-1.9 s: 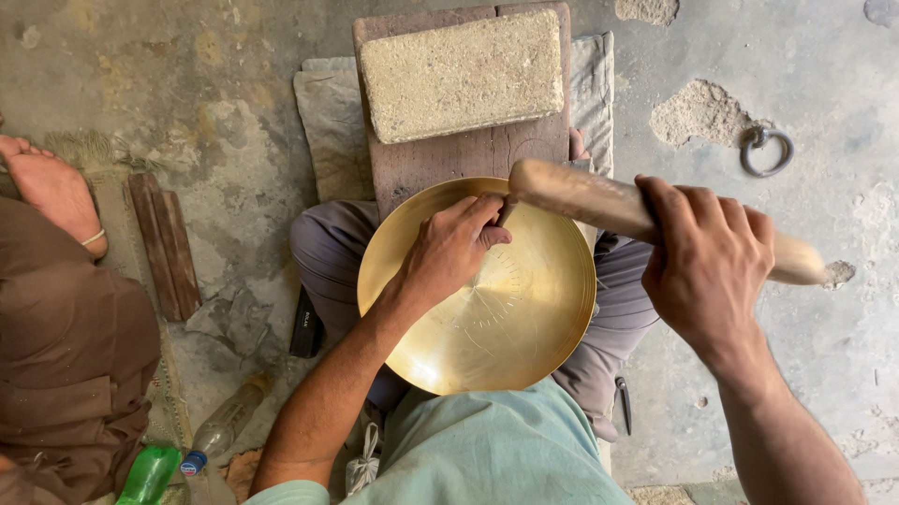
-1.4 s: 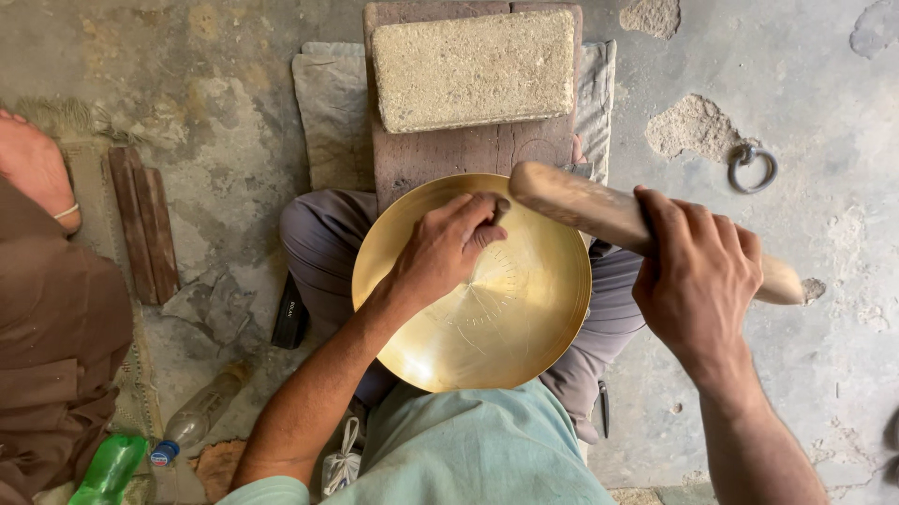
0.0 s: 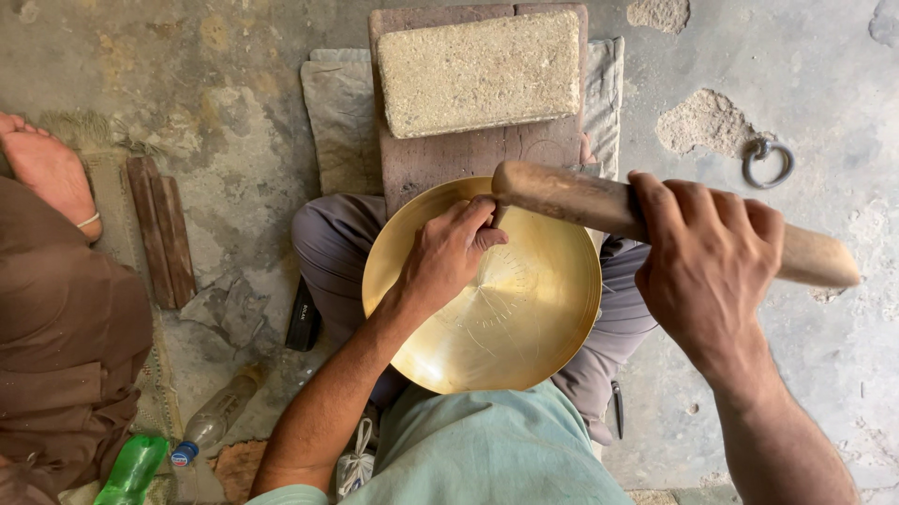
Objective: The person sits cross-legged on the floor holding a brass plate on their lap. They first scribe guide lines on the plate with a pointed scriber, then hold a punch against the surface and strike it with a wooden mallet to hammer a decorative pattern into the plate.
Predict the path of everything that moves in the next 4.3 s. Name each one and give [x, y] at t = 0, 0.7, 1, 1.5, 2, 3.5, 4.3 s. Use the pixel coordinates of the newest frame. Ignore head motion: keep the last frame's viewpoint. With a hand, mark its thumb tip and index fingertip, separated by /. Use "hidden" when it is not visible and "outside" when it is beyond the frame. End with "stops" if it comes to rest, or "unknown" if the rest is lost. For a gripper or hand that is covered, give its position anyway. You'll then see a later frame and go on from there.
small metal punch: [497, 219] [485, 205] [526, 217] [534, 225] [531, 221] [514, 220] [508, 224]
wooden mallet stick: [671, 220] [606, 311] [664, 280] [669, 244] [657, 232] stops
left hand: [507, 237]/[491, 215] [502, 220]/[485, 191] [534, 238]/[536, 201] [533, 242]/[542, 206] [528, 239]/[532, 208] [514, 233]/[523, 204] [511, 241]/[505, 215]
right hand: [663, 215]/[649, 168] [582, 330]/[613, 299] [623, 322]/[661, 284] [667, 257]/[681, 211] [663, 255]/[673, 210] [663, 240]/[664, 188] [654, 252]/[661, 198]

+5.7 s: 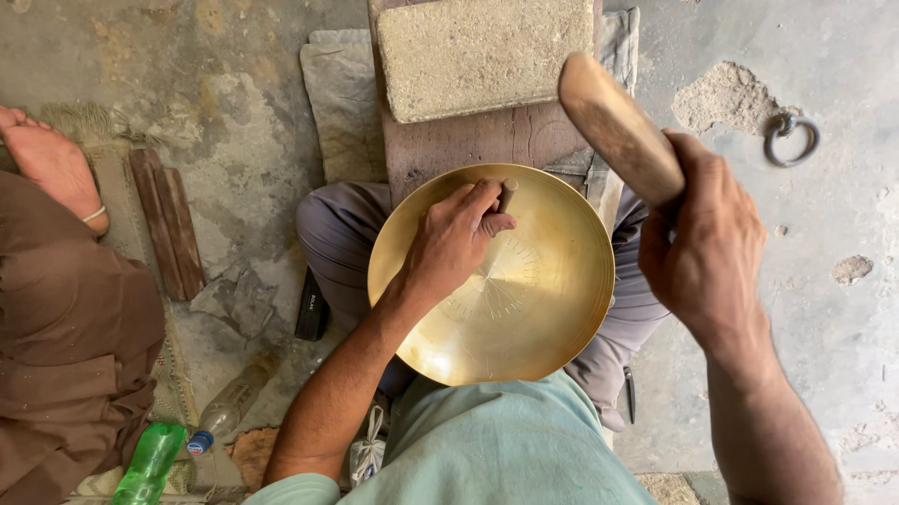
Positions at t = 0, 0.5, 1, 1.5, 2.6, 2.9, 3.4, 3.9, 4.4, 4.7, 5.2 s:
small metal punch: [503, 199] [476, 194] [525, 200] [540, 206] [527, 209] [512, 194] [529, 203] [521, 200] [518, 204] [512, 206] [508, 197]
wooden mallet stick: [660, 174] [623, 231] [652, 280] [700, 210] [676, 211] [681, 218] [703, 186] [664, 194] [667, 212] [671, 237] [693, 195]
left hand: [514, 223]/[500, 189] [491, 208]/[475, 189] [535, 227]/[528, 187] [539, 225]/[541, 191] [528, 227]/[526, 199] [522, 213]/[513, 183] [526, 221]/[530, 190] [522, 219]/[519, 192] [523, 223]/[515, 200] [520, 224]/[508, 202] [514, 219]/[502, 192]
right hand: [670, 196]/[659, 149] [610, 242]/[623, 201] [617, 310]/[653, 274] [664, 228]/[690, 187] [672, 221]/[668, 175] [675, 233]/[682, 188] [661, 214]/[681, 171] [660, 220]/[660, 170] [666, 224]/[661, 174] [671, 235]/[660, 202] [659, 217]/[689, 183]

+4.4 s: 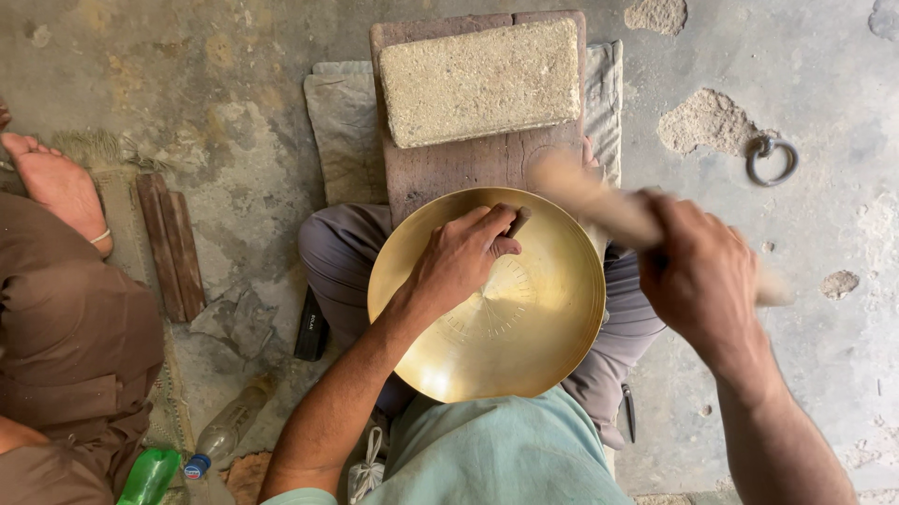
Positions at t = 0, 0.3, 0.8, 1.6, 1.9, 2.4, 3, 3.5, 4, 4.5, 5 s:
small metal punch: [514, 224] [508, 226] [504, 218] [501, 221] [498, 224] [470, 211] [526, 224] [519, 229] [516, 234] [500, 219] [499, 221]
wooden mallet stick: [655, 230] [660, 254] [678, 214] [649, 204] [631, 216] [606, 288] [663, 240] [653, 226] [658, 233] [665, 222] [649, 209]
left hand: [519, 242]/[510, 220] [516, 243]/[505, 223] [511, 238]/[498, 213] [511, 242]/[494, 220] [506, 246]/[493, 220] [485, 225]/[470, 214] [529, 243]/[526, 209] [525, 244]/[521, 215] [519, 250]/[514, 228] [511, 238]/[493, 219] [508, 242]/[496, 216]
right hand: [655, 241]/[647, 195] [659, 252]/[648, 220] [648, 235]/[674, 203] [638, 215]/[645, 175] [633, 228]/[629, 200] [587, 303]/[618, 269] [634, 267]/[666, 216] [658, 241]/[654, 189] [652, 235]/[650, 195] [669, 239]/[671, 192] [632, 224]/[651, 168]

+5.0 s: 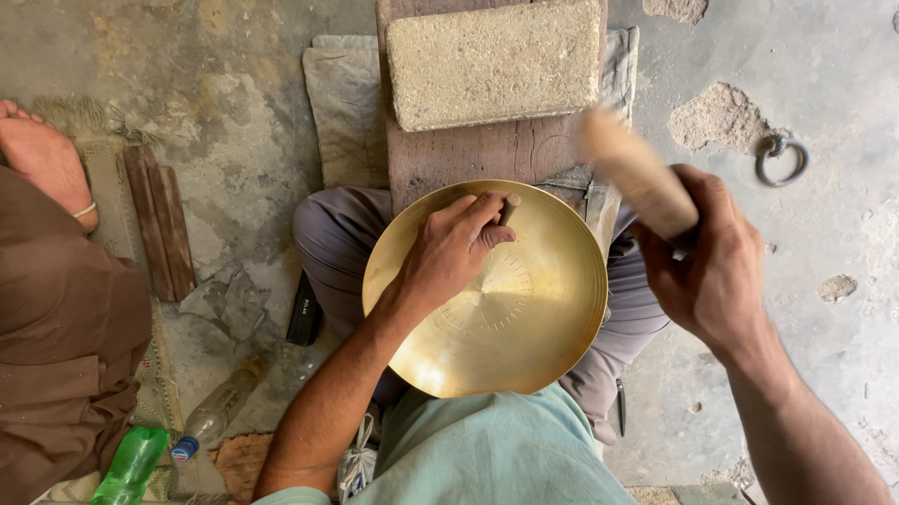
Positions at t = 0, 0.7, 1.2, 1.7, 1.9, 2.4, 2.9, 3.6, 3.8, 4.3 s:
small metal punch: [506, 213] [504, 223] [494, 211] [499, 217] [494, 217] [492, 224] [462, 207] [530, 221] stops
wooden mallet stick: [666, 208] [670, 230] [681, 229] [661, 210] [668, 211] [660, 216] [619, 256] [688, 241] [736, 195] [689, 208]
left hand: [514, 236]/[502, 208] [513, 240]/[498, 221] [506, 232]/[489, 208] [506, 235]/[495, 208] [505, 235]/[490, 213] [505, 242]/[491, 215] [477, 225]/[458, 210] [532, 243]/[533, 205] [531, 241]/[534, 204] [522, 237]/[520, 214]
right hand: [646, 223]/[670, 165] [661, 232]/[659, 189] [686, 239]/[686, 191] [656, 208]/[660, 176] [662, 206]/[648, 169] [661, 212]/[644, 171] [589, 265]/[622, 245] [648, 274]/[689, 234] [664, 247]/[713, 206] [665, 239]/[674, 188]

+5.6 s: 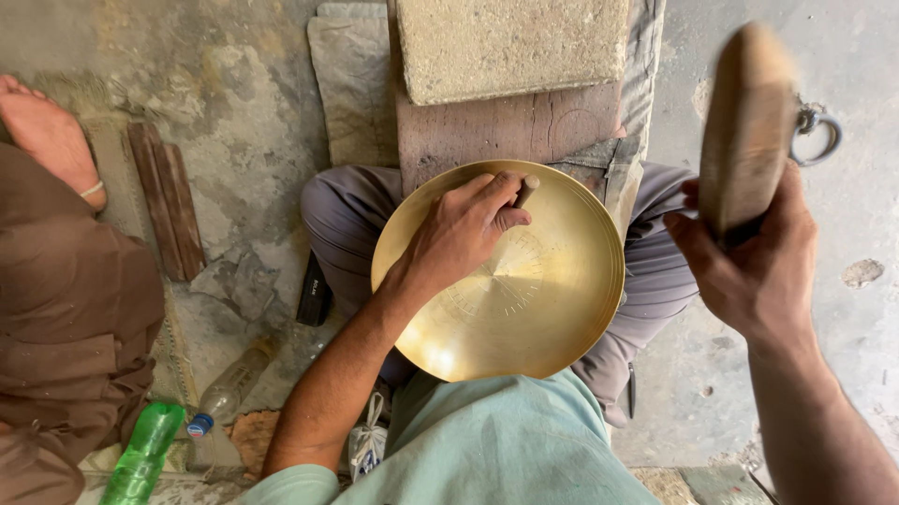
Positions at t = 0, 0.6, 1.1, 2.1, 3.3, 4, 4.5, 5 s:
small metal punch: [523, 195] [513, 208] [497, 194] [499, 202] [487, 204] [485, 199] [495, 229] [499, 240]
wooden mallet stick: [739, 182] [696, 202] [679, 197] [667, 181] [671, 182] [698, 235] [740, 210] [726, 168]
left hand: [528, 219]/[521, 184] [526, 224]/[510, 203] [513, 214]/[493, 194] [511, 222]/[496, 196] [500, 221]/[480, 201] [501, 214]/[484, 192] [523, 230]/[507, 224] [526, 234]/[513, 226]
right hand: [676, 211]/[717, 164] [689, 206]/[676, 158] [691, 212]/[685, 160] [667, 192]/[649, 161] [657, 173]/[636, 136] [686, 248]/[708, 195] [743, 208]/[749, 165] [625, 160]/[617, 127]

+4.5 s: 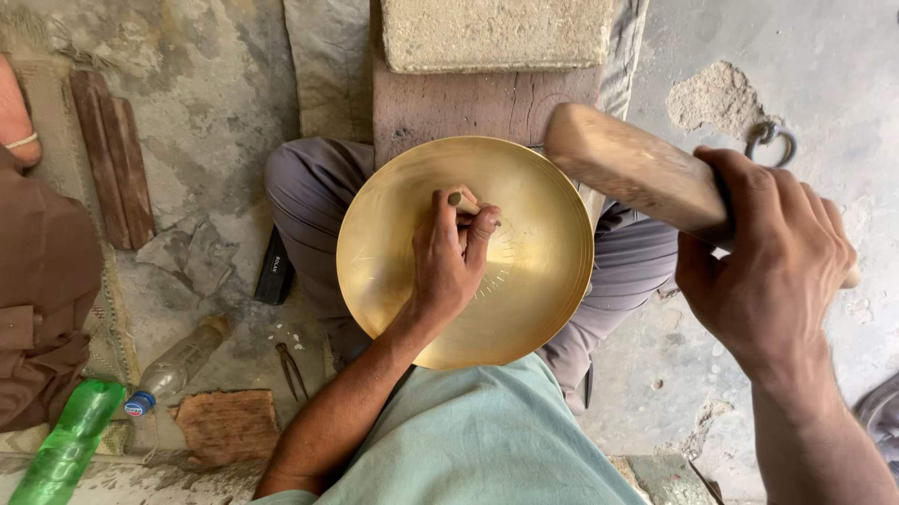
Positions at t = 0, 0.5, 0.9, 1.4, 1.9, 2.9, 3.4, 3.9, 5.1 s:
small metal punch: [466, 208] [470, 220] [482, 198] [499, 191] [491, 206] [497, 202] [514, 204] [485, 201] [520, 210]
wooden mallet stick: [702, 201] [694, 151] [633, 152] [667, 160] [662, 171] [648, 166] [687, 178] [706, 205] [706, 190]
left hand: [494, 210]/[478, 204] [496, 215]/[484, 207] [508, 205]/[486, 208] [516, 207]/[501, 193] [509, 214]/[497, 200] [518, 217]/[500, 214] [531, 221]/[513, 205] [510, 212]/[493, 199] [535, 222]/[519, 201]
right hand: [706, 199]/[714, 155] [599, 138]/[593, 103] [665, 132]/[642, 107] [687, 148]/[689, 121] [676, 165]/[669, 131] [669, 150]/[674, 115] [697, 172]/[705, 133] [704, 207]/[726, 161] [702, 177]/[698, 141]

